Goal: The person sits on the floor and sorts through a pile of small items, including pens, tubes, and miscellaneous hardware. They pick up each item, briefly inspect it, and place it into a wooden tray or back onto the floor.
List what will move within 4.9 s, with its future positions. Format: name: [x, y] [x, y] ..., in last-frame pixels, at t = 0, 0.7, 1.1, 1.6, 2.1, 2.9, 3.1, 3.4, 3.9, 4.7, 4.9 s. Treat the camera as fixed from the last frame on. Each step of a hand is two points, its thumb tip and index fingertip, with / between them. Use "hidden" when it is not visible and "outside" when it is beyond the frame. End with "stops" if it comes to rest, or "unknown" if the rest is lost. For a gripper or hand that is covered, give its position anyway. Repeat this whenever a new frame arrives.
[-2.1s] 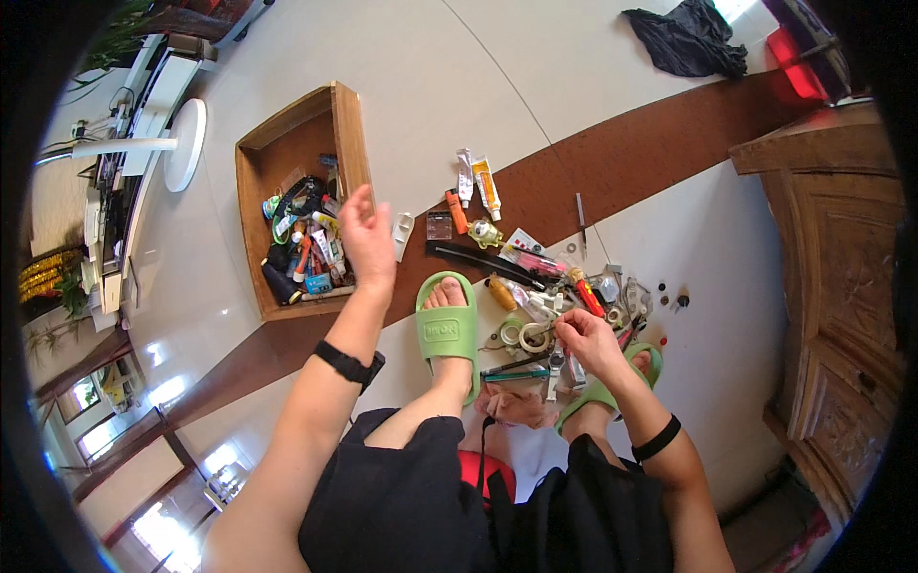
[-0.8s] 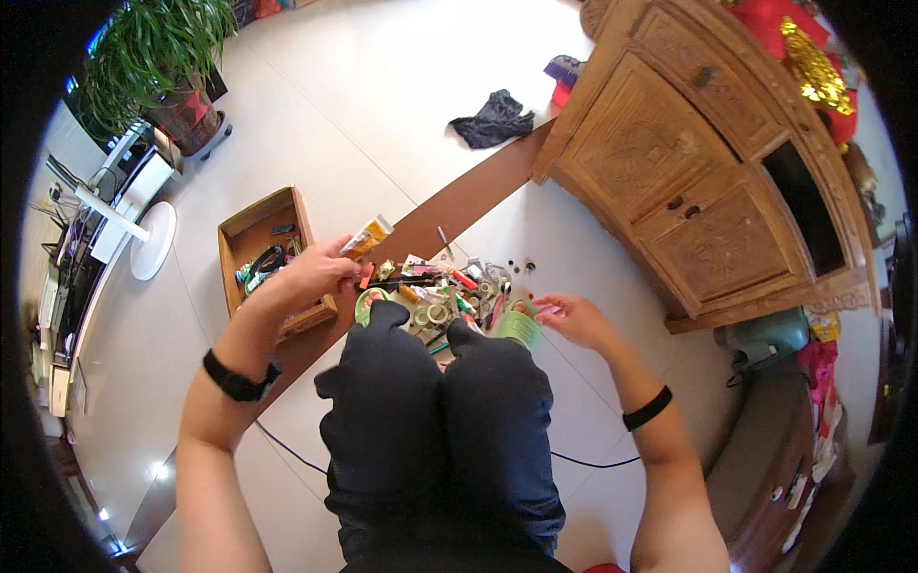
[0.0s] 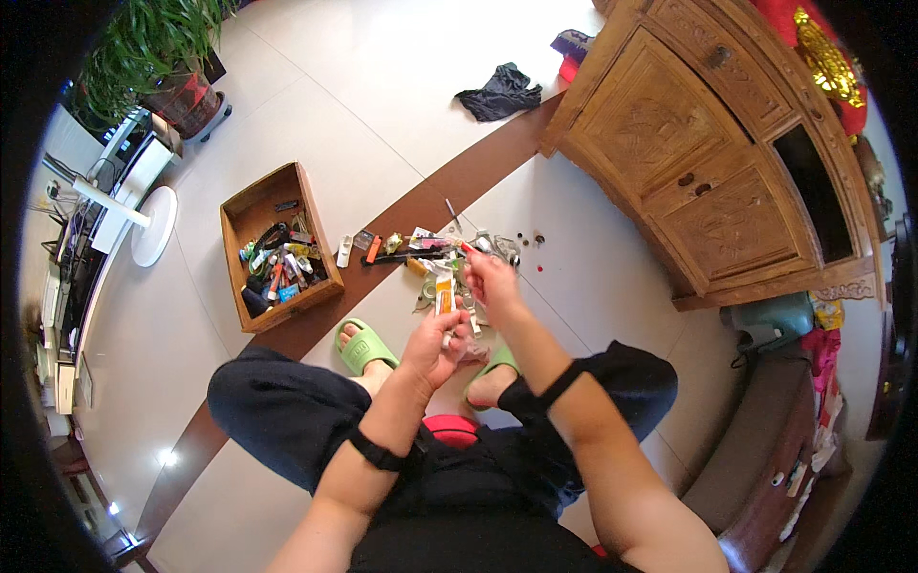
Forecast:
yellow and silver ointment tubes: [445, 295] [441, 312] [413, 304] [417, 341] [405, 331] [397, 331] [395, 312] [387, 302] [392, 317] [363, 333] [384, 326]
red and white tube: hidden [483, 285] [467, 281] [465, 281] [455, 276] [457, 277] [444, 275] [412, 282] [418, 302] [401, 317] [403, 316]
green and white tube: hidden hidden hidden hidden [480, 285] [459, 275] [453, 273] [426, 287] [436, 307] [426, 324] [426, 327]
left hand: [455, 314]/[457, 303] [451, 328]/[451, 326] [425, 318]/[424, 317] [429, 354]/[429, 352] [420, 346]/[419, 342] [413, 344]/[413, 341] [410, 325]/[411, 322] [403, 313]/[406, 308] [393, 320]/[406, 305] [378, 322]/[395, 310] [412, 329]/[423, 324]
right hand: [476, 259]/[469, 264] [479, 300]/[487, 297] [472, 295]/[478, 287] [460, 303]/[476, 299] [471, 297]/[466, 299] [449, 292]/[461, 296] [439, 289]/[443, 295] [415, 305]/[409, 305] [424, 325]/[425, 330] [413, 343]/[416, 344] [417, 343]/[416, 330]

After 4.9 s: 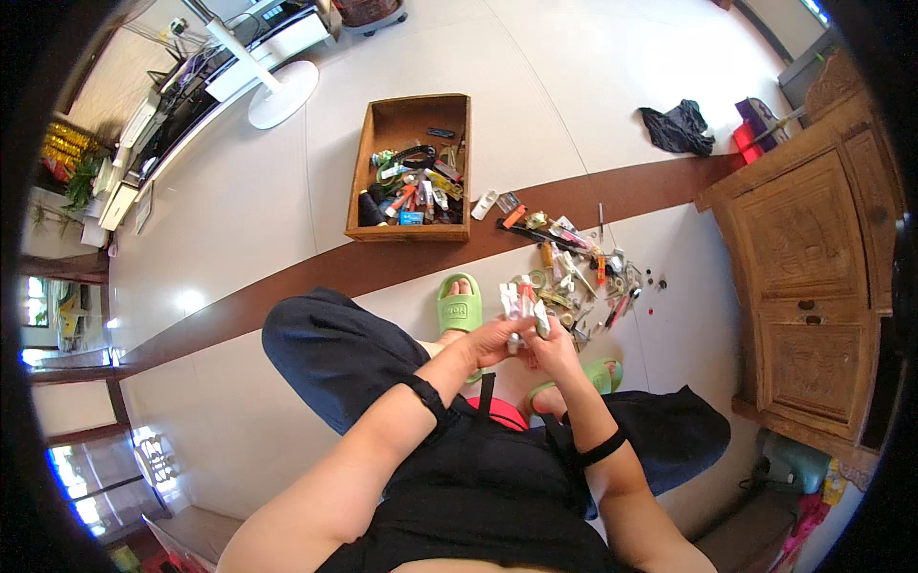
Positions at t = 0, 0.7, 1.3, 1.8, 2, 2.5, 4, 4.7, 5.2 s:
yellow and silver ointment tubes: [511, 302] [435, 224] [428, 193] stops
red and white tube: [525, 298] [454, 243] hidden hidden hidden hidden hidden hidden hidden
green and white tube: [541, 318] [465, 237] hidden hidden hidden hidden hidden hidden hidden
teal and black pens: [527, 326] [527, 326] [527, 326] [527, 326] [527, 329] hidden [578, 319] [552, 338] [532, 322]
left hand: [531, 316]/[540, 314] [453, 215]/[462, 222] [456, 260]/[437, 249] [514, 286]/[504, 285] [525, 302]/[528, 305] [519, 318]/[525, 319] [600, 330]/[601, 340] [571, 335]/[572, 335] [553, 318]/[553, 318]
right hand: [526, 330]/[529, 316] [534, 327]/[536, 314] [549, 344]/[549, 341] [538, 350]/[536, 337] [535, 348]/[536, 339] [527, 342]/[531, 336] [586, 355]/[587, 353] [631, 313]/[631, 309] [601, 285]/[617, 270]

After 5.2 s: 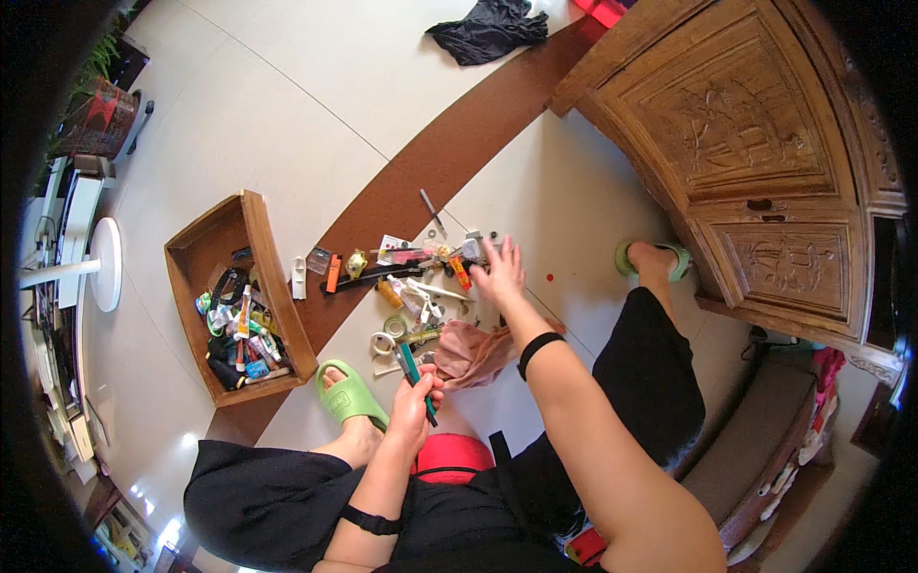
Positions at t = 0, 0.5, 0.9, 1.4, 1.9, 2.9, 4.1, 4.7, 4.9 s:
teal and black pens: [415, 378] [403, 387] [363, 400] [366, 373] [352, 369] [354, 355] [260, 339] stops
small clear plastic packet: hidden hidden hidden hidden [468, 296] [386, 340] hidden hidden hidden
slim gray pen: [430, 208] [430, 208] [430, 208] [430, 208] [430, 208] [430, 208] [430, 208] [430, 208] [419, 223]
left hand: [428, 375]/[431, 368] [425, 377]/[430, 370] [394, 383]/[402, 373] [405, 376]/[413, 368] [381, 369]/[388, 363] [386, 353]/[389, 340] [307, 336]/[317, 328] [418, 402]/[429, 393] [410, 402]/[424, 395]
right hand: [478, 271]/[489, 241] [484, 298]/[480, 279] [487, 198]/[478, 180] [451, 257]/[439, 241] [473, 289]/[469, 282] [391, 356]/[391, 331] [449, 358]/[447, 352] [441, 246]/[445, 244] [432, 224]/[439, 220]

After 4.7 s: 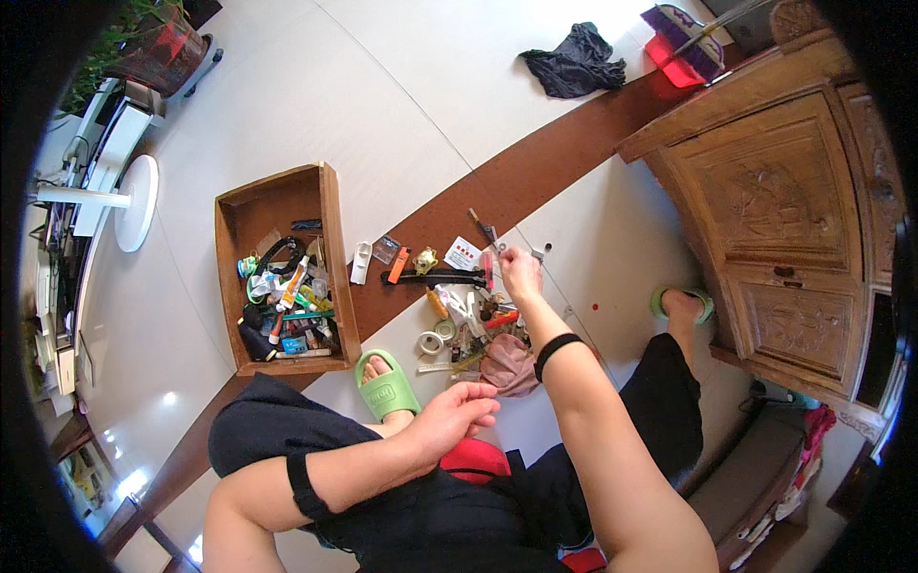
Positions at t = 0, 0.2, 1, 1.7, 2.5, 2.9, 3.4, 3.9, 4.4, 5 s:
long black comb: [433, 276] [433, 276] [433, 276] [433, 276] [433, 276] [433, 276] [433, 276] [434, 278] [458, 295] [447, 353]
slim gray pen: [493, 238] [495, 235] [552, 265] stops
thin brown-handled tool: [479, 223] [479, 223] [479, 223] [479, 223] [479, 223] [479, 223] [469, 262] [472, 274] [475, 286] [475, 286]
left hand: [490, 400]/[495, 393] [482, 399]/[490, 394] [546, 421]/[550, 413] [566, 425]/[569, 415] [523, 381]/[528, 379] [508, 385]/[515, 382] [505, 394]/[512, 390] [500, 411]/[507, 406] [486, 409]/[492, 404] [390, 394]/[407, 376]
right hand: [504, 259]/[506, 259] [498, 237]/[504, 235] [643, 341]/[641, 329] [675, 7]/outside [536, 260]/[539, 250] [498, 259]/[500, 253] [484, 274]/[482, 272] [479, 287]/[484, 279] [477, 323]/[478, 320] [461, 360]/[460, 357]

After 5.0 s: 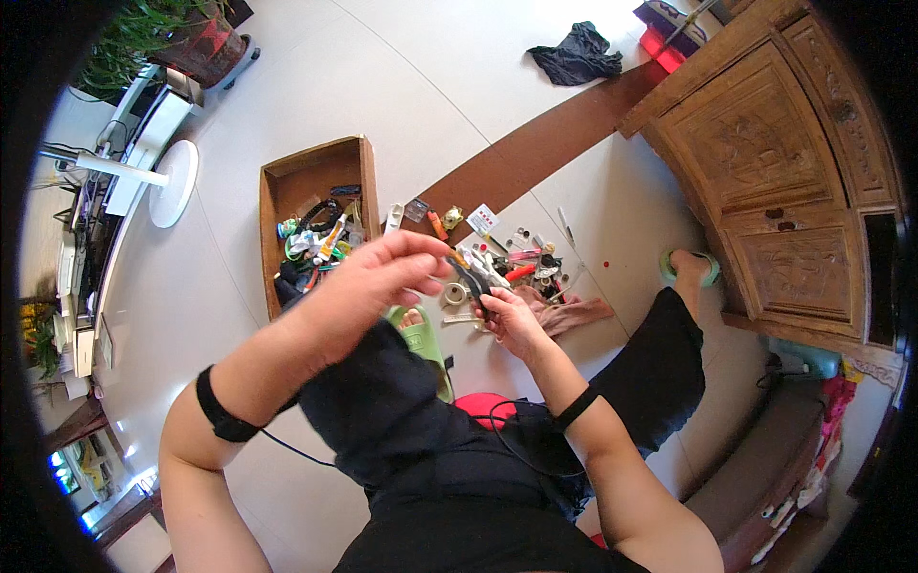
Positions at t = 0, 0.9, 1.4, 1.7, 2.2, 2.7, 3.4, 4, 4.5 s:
long black comb: [472, 282] [437, 266] [443, 284] [450, 286] [447, 294] [435, 294] [436, 287] [429, 278] [293, 207]
white plastic clip: [486, 265] [490, 273] [494, 284] [485, 299] [458, 295] [448, 304] [458, 289] [452, 281] [448, 279]
white pen-like stick: hidden hidden [478, 255] [478, 255] [478, 255] [483, 260] [474, 279] [433, 274] [296, 203]
left hand: [427, 256]/[441, 252] [448, 284]/[449, 282] [455, 303]/[455, 301] [464, 305]/[465, 304] [465, 308]/[467, 316] [455, 308]/[458, 313] [452, 295]/[456, 295] [445, 286]/[453, 284] [305, 216]/[294, 216]
right hand: [484, 295]/[483, 294] [492, 303]/[493, 300] [503, 296]/[504, 293] [491, 314]/[494, 312] [471, 315]/[472, 311] [500, 294]/[503, 289] [482, 308]/[476, 312] [455, 313]/[447, 315] [482, 318]/[478, 316]

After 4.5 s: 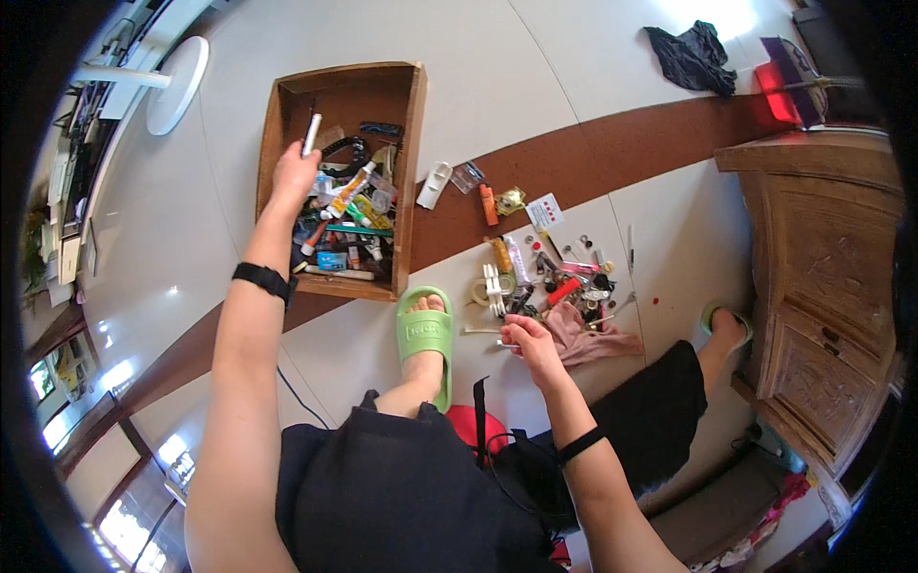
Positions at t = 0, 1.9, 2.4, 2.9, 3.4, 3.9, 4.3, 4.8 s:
long black comb: [307, 136] [325, 148] stops
small amber bottle: [501, 255] [476, 284] [445, 276] [449, 266] [431, 246] [473, 294] [460, 300] [441, 307]
slim pale lilac tube: [515, 258] [489, 281] [454, 283] [460, 291] [441, 277] [456, 293] [468, 306] [452, 313]
orange lighter: [489, 203] [489, 203] [498, 216] [458, 233] [462, 247] [471, 291] [478, 329] [478, 329]
gold ornament: [511, 201] [511, 201] [509, 245] [507, 287] [501, 293] [495, 300] [493, 297] [470, 290]
left hand: [321, 152]/[308, 148] [493, 255]/[496, 250] [461, 253]/[460, 251] [468, 261]/[462, 252] [451, 245]/[442, 231] [495, 310]/[497, 291] [474, 273]/[481, 275] [463, 285]/[474, 274]
right hand: [510, 325]/[506, 318] [501, 266]/[501, 263] [499, 226]/[513, 212] [502, 277]/[508, 270] [477, 250]/[486, 245] [500, 295]/[500, 291] [527, 281]/[509, 277] [522, 285]/[502, 278]

